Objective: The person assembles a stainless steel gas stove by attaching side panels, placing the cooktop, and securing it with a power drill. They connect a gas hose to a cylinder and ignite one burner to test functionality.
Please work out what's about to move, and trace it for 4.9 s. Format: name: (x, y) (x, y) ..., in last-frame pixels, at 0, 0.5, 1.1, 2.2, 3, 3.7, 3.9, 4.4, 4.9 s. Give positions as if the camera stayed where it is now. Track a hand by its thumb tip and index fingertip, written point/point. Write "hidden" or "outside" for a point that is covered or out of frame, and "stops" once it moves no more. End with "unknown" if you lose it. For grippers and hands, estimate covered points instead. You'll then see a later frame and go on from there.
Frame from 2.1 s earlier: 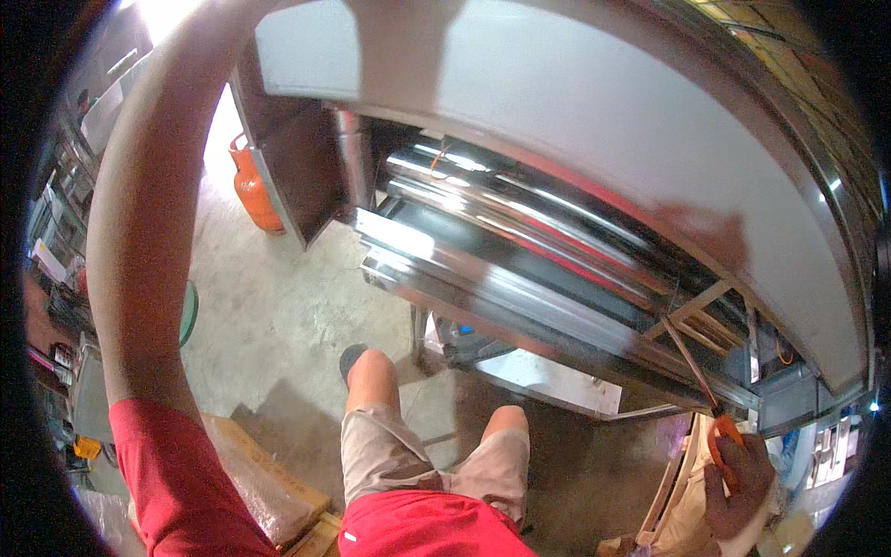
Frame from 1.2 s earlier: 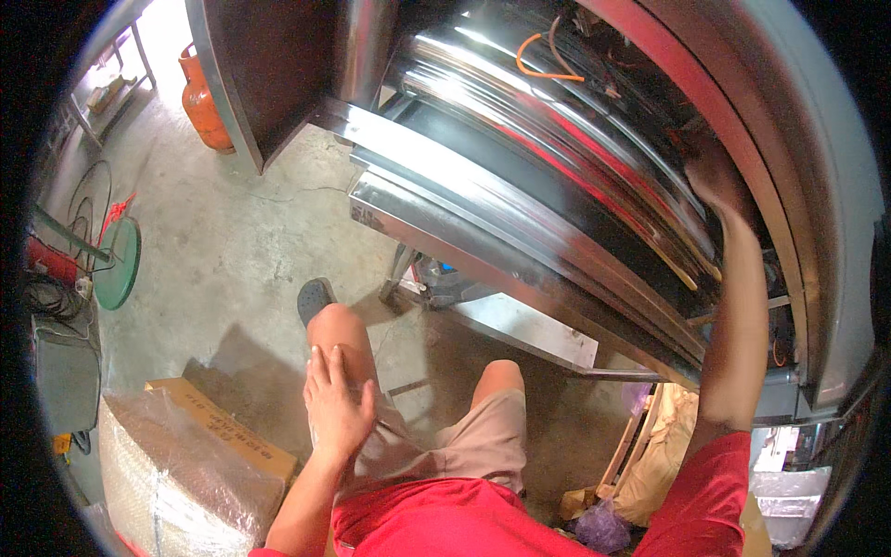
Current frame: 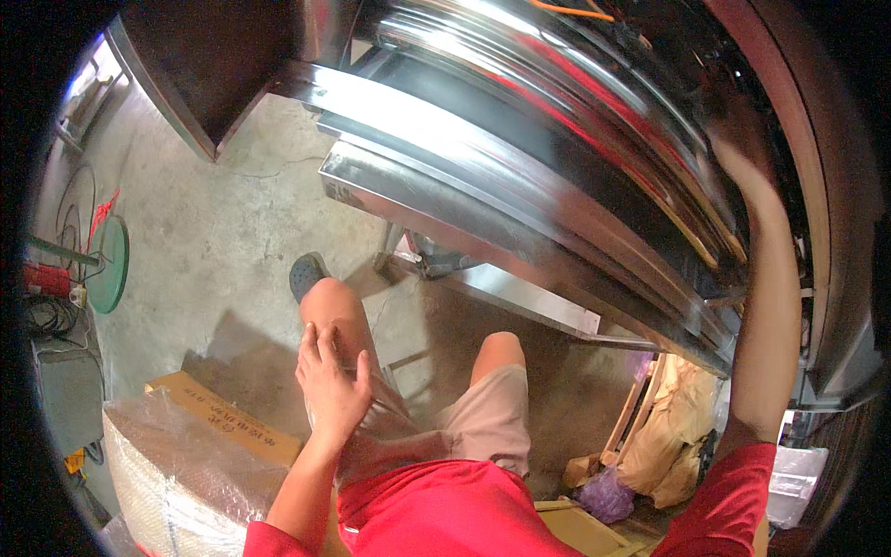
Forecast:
orange-handled screwdriver: hidden hidden hidden (611, 529) (760, 446) (796, 340) (778, 290) (776, 173) (751, 135)
left hand: (358, 357)/(326, 326) (358, 353)/(326, 324) (361, 347)/(321, 318) (508, 402)/(492, 379) (717, 435)/(699, 427) (734, 358)/(719, 354) (743, 291)/(729, 288) (757, 212)/(744, 209) (739, 167)/(728, 168)
right hand: (710, 97)/(704, 67) (676, 44)/(673, 26) (695, 86)/(697, 67) (537, 516)/(536, 512) (701, 462)/(698, 453) (734, 356)/(727, 344) (722, 314)/(715, 308) (725, 194)/(726, 187) (709, 160)/(704, 161)

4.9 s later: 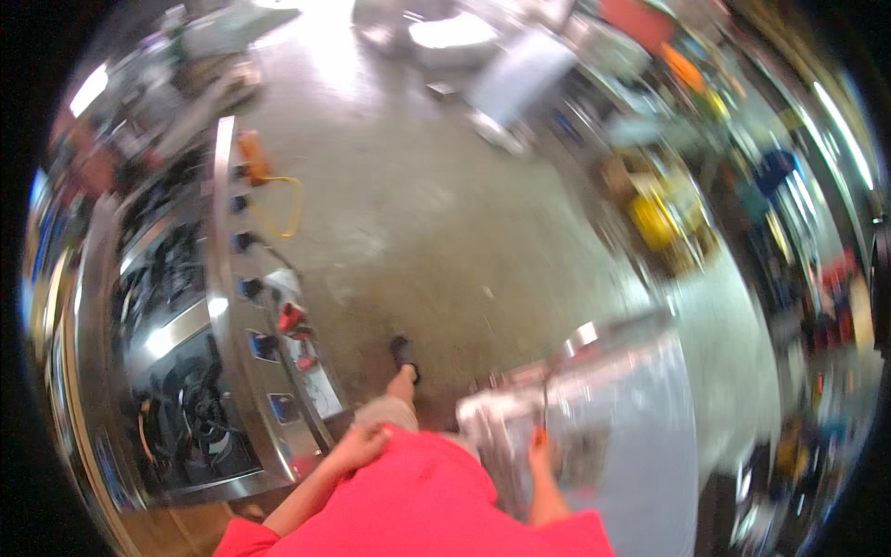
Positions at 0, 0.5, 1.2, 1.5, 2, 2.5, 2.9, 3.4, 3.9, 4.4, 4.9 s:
black stove knob: (283, 408) (283, 408) (303, 421) stops
left hand: (388, 435)/(388, 426) (366, 252)/(373, 260) (324, 404)/(327, 424) (326, 429)/(334, 439) (326, 438)/(326, 420) (322, 435)/(324, 421) (318, 433)/(328, 440) (319, 426)/(331, 439) (323, 436)/(329, 437) (325, 443)/(324, 428) (325, 444)/(328, 432)
right hand: (533, 430)/(535, 428) (486, 320)/(493, 325) (264, 219)/(247, 217) (267, 255)/(253, 253) (221, 242)/(206, 240) (228, 243)/(215, 240) stops

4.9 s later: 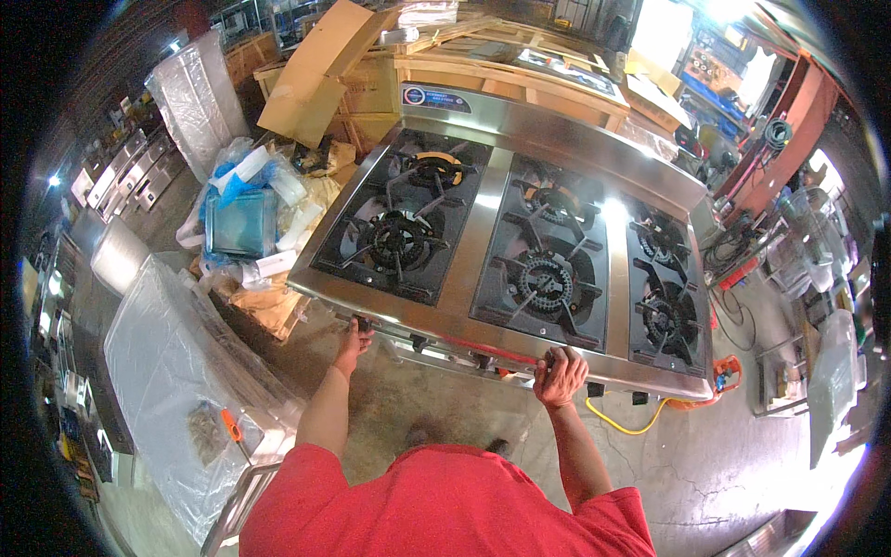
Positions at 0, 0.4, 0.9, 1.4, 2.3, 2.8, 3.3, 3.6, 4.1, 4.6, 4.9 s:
left hand: (354, 317)/(366, 326) (365, 323)/(355, 321) (360, 320)/(360, 323) (359, 321)/(366, 326) (358, 318)/(364, 320) (373, 332)/(367, 329) (377, 397)/(362, 396) (342, 413)/(338, 414) (298, 378)/(295, 378) (447, 426)/(444, 422) (562, 460)/(564, 456)
right hand: (542, 360)/(555, 347) (543, 360)/(556, 347) (543, 360)/(555, 347) (544, 360)/(557, 348) (546, 361)/(560, 348) (551, 362)/(568, 350) (566, 356)/(580, 344) (569, 357)/(583, 349) (459, 394)/(487, 388) (465, 530)/(466, 532) (547, 514)/(547, 515)

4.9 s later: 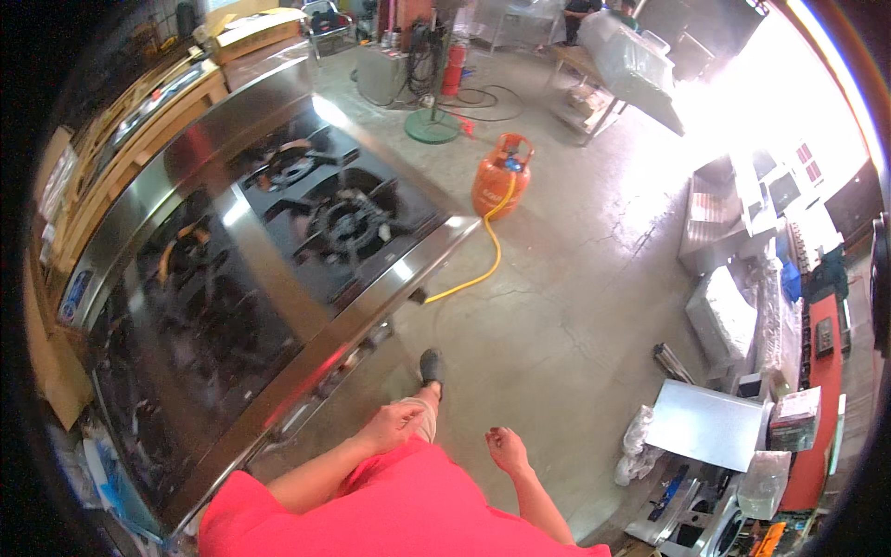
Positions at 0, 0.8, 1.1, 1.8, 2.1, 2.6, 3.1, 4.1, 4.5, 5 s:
left hand: (422, 418)/(423, 409) (404, 199)/(366, 173) (391, 214)/(354, 191) (389, 217)/(352, 201) (391, 216)/(353, 201) (392, 217)/(355, 200) (397, 222)/(356, 202) (379, 127)/(351, 129) (352, 130)/(346, 140) (482, 136)/(481, 147)
right hand: (489, 435)/(493, 431) (544, 225)/(543, 224) (514, 167)/(508, 157) (503, 164)/(509, 166) (511, 171)/(510, 164) (507, 175)/(509, 173) (509, 168)/(516, 165) (403, 156)/(405, 158) (319, 151)/(318, 153) (268, 179)/(267, 182)

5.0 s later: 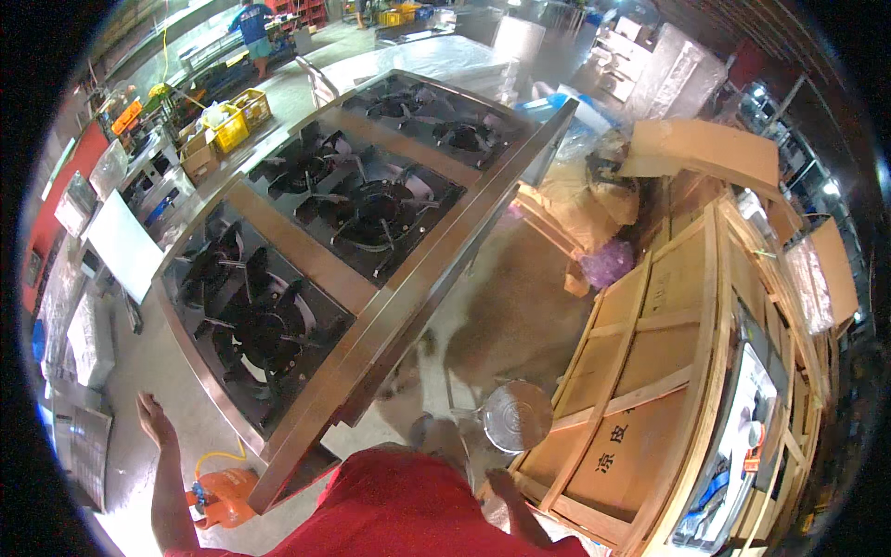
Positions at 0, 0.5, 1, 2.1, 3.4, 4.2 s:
left hand: (142, 394)/(151, 397) (275, 217)/(274, 222) (378, 179)/(357, 167) (375, 198)/(350, 209) (485, 112)/(498, 129) (438, 108)/(450, 120)
right hand: (484, 473)/(489, 470) (537, 355)/(526, 357) (600, 204)/(592, 209) (481, 108)/(487, 116) (365, 134)/(366, 138) (373, 143)/(376, 142)

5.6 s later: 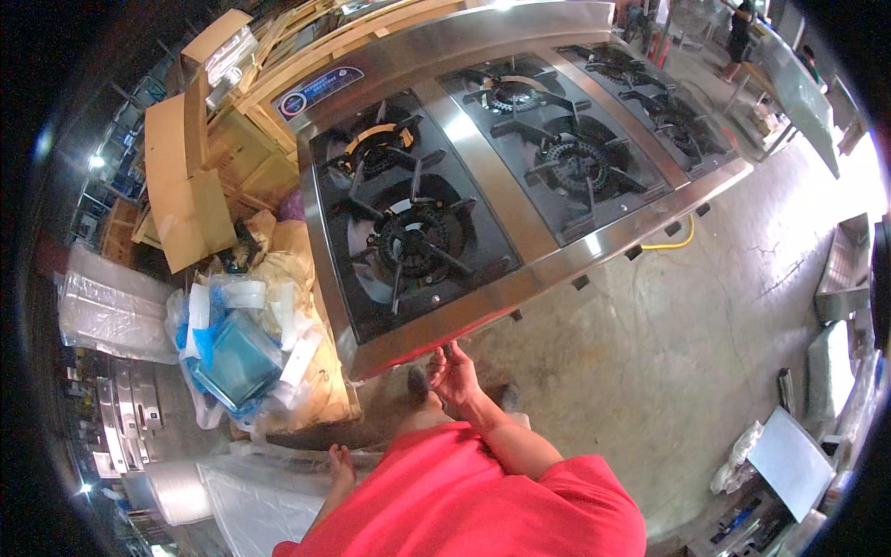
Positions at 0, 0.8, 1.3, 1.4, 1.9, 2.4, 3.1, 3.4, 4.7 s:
black stove knob: (517, 315) (517, 315) (513, 317) (512, 318) (508, 321) (491, 326) hidden hidden hidden
thin wooden stick: hidden hidden hidden hidden hidden (658, 280) (694, 158) (694, 159) hidden
left hand: (343, 445)/(333, 442) (341, 432)/(341, 429) (323, 366)/(330, 358) (321, 345)/(330, 334) (364, 394)/(383, 389) (496, 332)/(482, 337) (559, 329)/(530, 334) (546, 327)/(537, 322) (559, 327)/(545, 329)
right hand: (453, 340)/(439, 352) (455, 334)/(445, 352) (531, 310)/(512, 320) (529, 309)/(516, 316) (524, 318)/(507, 348) (663, 282)/(651, 297) (707, 163)/(703, 168) (702, 172)/(701, 178) (704, 181)/(705, 183)

